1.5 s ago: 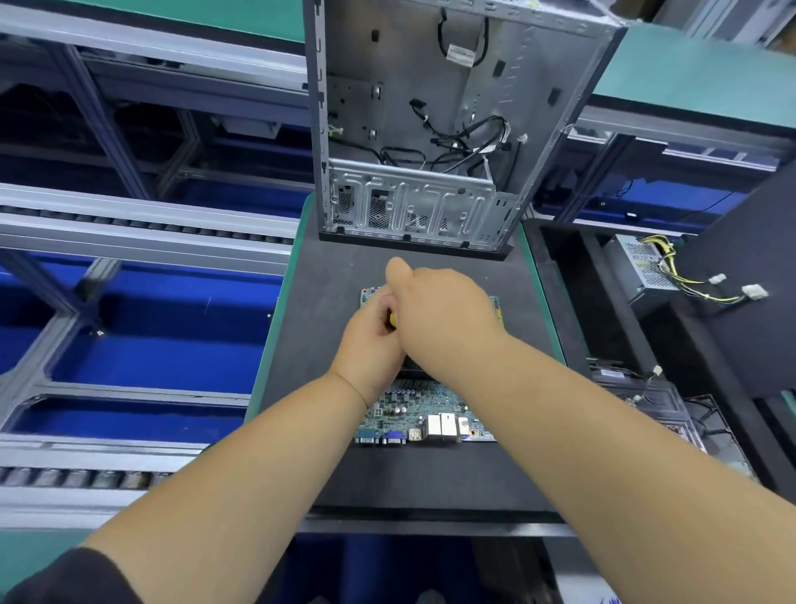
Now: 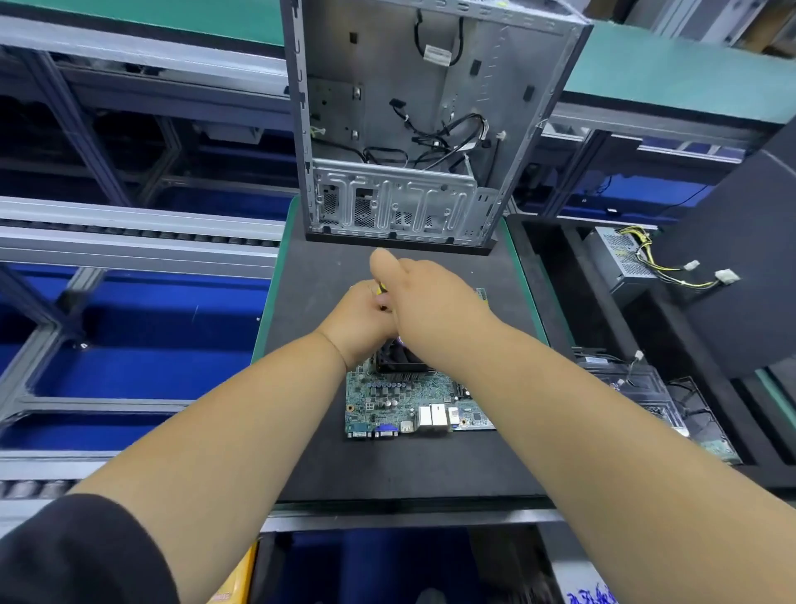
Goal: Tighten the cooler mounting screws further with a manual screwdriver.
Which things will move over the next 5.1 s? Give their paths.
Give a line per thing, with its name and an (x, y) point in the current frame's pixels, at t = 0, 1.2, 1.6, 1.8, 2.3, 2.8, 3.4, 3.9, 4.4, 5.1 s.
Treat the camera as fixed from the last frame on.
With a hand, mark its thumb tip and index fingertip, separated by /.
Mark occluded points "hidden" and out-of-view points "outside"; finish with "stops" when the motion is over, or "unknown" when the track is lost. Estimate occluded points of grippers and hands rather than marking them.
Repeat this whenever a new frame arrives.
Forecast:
yellow and black manual screwdriver: (381, 290) (405, 279) (422, 279) (431, 278) (439, 279) (499, 294) (486, 321) (480, 321) (471, 318) (467, 323)
left hand: (402, 319)/(402, 321) (372, 368)/(365, 362) (373, 362)/(371, 351) (371, 365)/(368, 357) (405, 341)/(382, 301) (426, 368)/(404, 305) (455, 376)/(443, 290) (454, 377)/(446, 321) (450, 373)/(440, 317) (451, 361)/(438, 319)
right hand: (401, 300)/(387, 281) (401, 258)/(421, 259) (427, 258)/(445, 266) (435, 260)/(452, 265) (443, 245)/(463, 265) (504, 263)/(519, 282) (487, 286)/(503, 304) (478, 292)/(492, 301) (471, 296)/(470, 293) (450, 290)/(471, 294)

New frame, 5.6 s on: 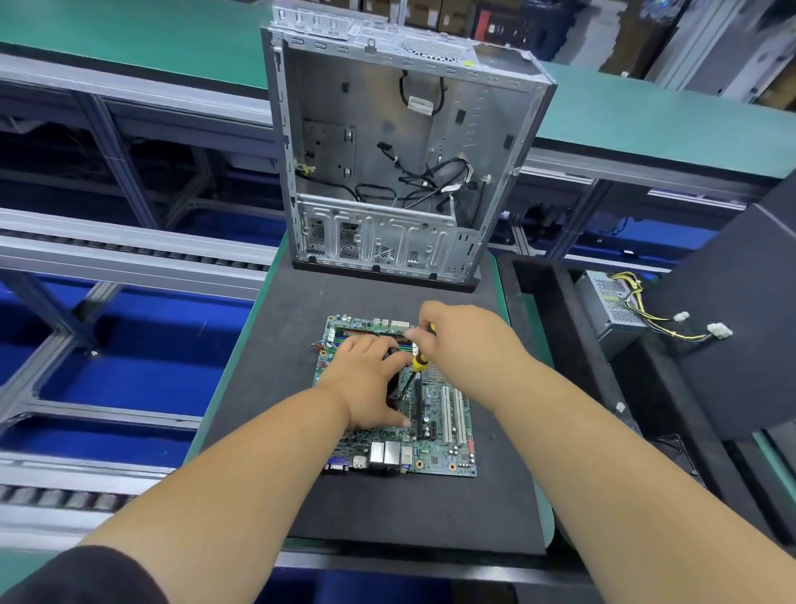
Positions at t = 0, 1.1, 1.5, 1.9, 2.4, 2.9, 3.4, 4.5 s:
yellow and black manual screwdriver: (420, 361) (419, 364) (422, 359) (420, 358) (409, 316) (343, 345) (336, 343) (327, 364)
left hand: (412, 419)/(409, 352) (400, 410)/(406, 341) (394, 412)/(404, 344) (394, 410)/(402, 343) (379, 379)/(367, 328) (335, 399)/(330, 389) (337, 390)/(330, 388) (335, 388)/(329, 392)
right hand: (407, 326)/(430, 331) (409, 335)/(430, 329) (406, 329)/(438, 323) (408, 332)/(422, 323) (415, 291)/(416, 300) (337, 317)/(347, 326) (326, 320)/(335, 325) (342, 342)/(325, 337)

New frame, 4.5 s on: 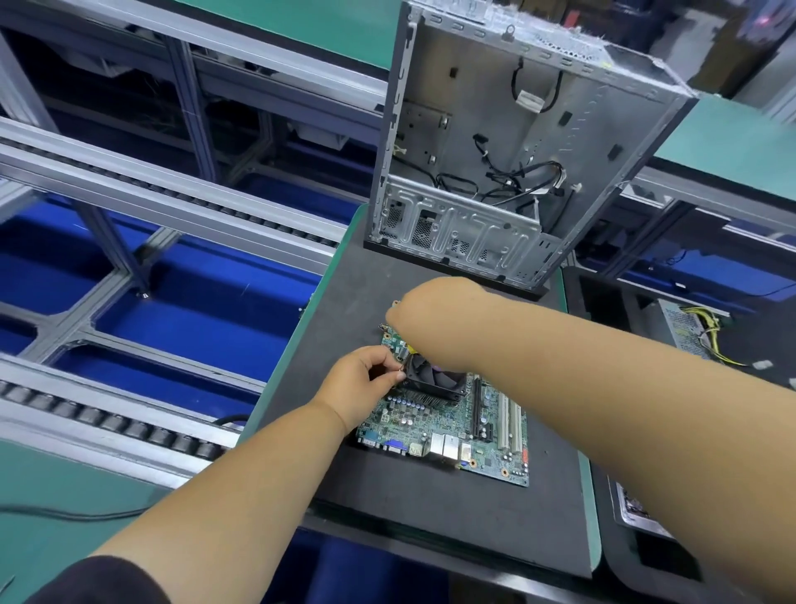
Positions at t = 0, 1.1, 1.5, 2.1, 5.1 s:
right hand: (430, 330)/(413, 323) (417, 349)/(432, 335) (431, 332)/(431, 348) (404, 321)/(401, 332) unknown

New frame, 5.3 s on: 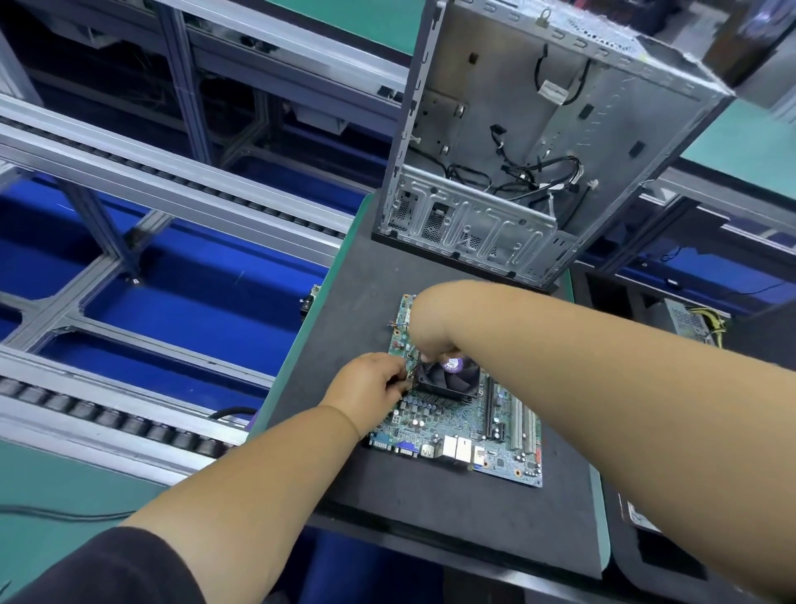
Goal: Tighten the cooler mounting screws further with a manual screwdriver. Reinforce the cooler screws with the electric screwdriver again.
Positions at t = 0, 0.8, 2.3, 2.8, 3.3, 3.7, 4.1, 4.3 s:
yellow and black manual screwdriver: hidden (453, 341) (554, 413) (554, 413) hidden hidden hidden hidden
left hand: (406, 381)/(394, 383) (409, 388)/(408, 382) (326, 403)/(340, 394) outside outside outside outside outside
right hand: (432, 346)/(449, 352) (446, 383)/(441, 323) (479, 373)/(480, 348) (165, 466)/(159, 452) outside outside outside outside

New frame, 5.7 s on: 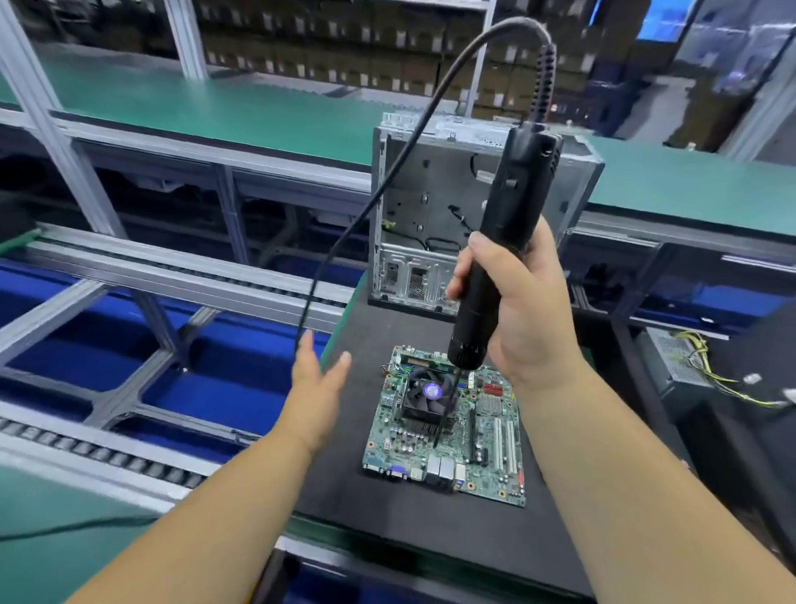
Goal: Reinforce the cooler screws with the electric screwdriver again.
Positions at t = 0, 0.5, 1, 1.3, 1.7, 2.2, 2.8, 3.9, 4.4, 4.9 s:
black corded electric screwdriver: (500, 249) (435, 240) (431, 249) (455, 244) (424, 255) (422, 250) (421, 252) (398, 249) (402, 253) (403, 255)
left hand: (345, 355)/(311, 330) (396, 413)/(396, 396) (405, 412)/(401, 400) (419, 416)/(412, 356) (419, 407)/(424, 363) stops
right hand: (466, 240)/(482, 226) (423, 242)/(440, 220) (417, 245)/(429, 231) (437, 240)/(447, 227) (414, 254)/(422, 240) (413, 252)/(419, 239) (411, 252)/(419, 239) (393, 254)/(407, 235) (393, 251)/(409, 243) (395, 254)/(412, 246)

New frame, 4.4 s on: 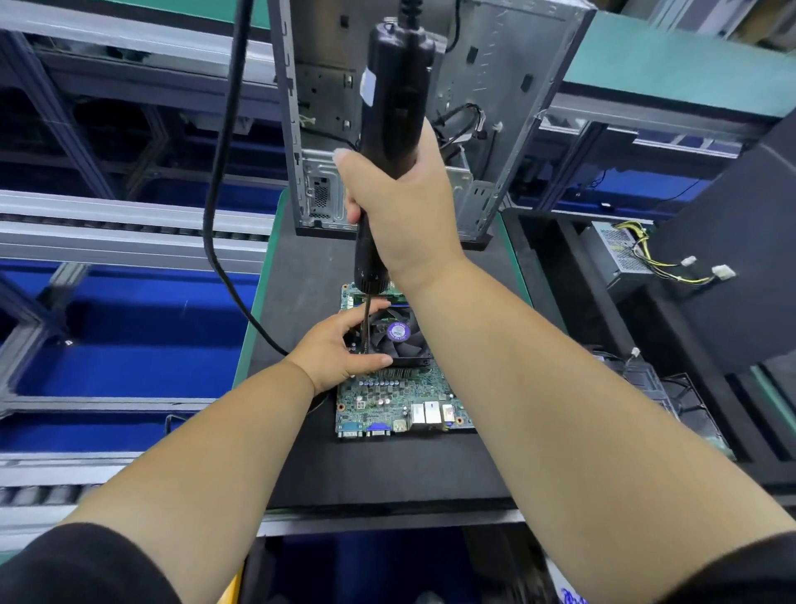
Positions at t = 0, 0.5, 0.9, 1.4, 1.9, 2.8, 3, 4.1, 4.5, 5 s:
black corded electric screwdriver: (388, 156) (399, 167) (390, 168) (377, 172) (388, 185) (373, 183) (386, 185) (411, 157) (437, 126) (446, 136)
left hand: (391, 363)/(387, 304) (392, 361)/(387, 301) (393, 363)/(388, 301) (394, 363)/(388, 303) (392, 362)/(375, 316) (393, 361)/(373, 315) (393, 378)/(369, 310) (355, 354)/(354, 360) (348, 360)/(358, 351) (409, 272)/(398, 247)
right hand: (342, 156)/(366, 141) (348, 162)/(373, 146) (344, 167)/(365, 147) (327, 174)/(346, 153) (337, 195)/(346, 158) (324, 197)/(330, 149) (335, 199)/(346, 166) (361, 168)/(365, 113) (377, 133)/(396, 100) (417, 135)/(437, 112)

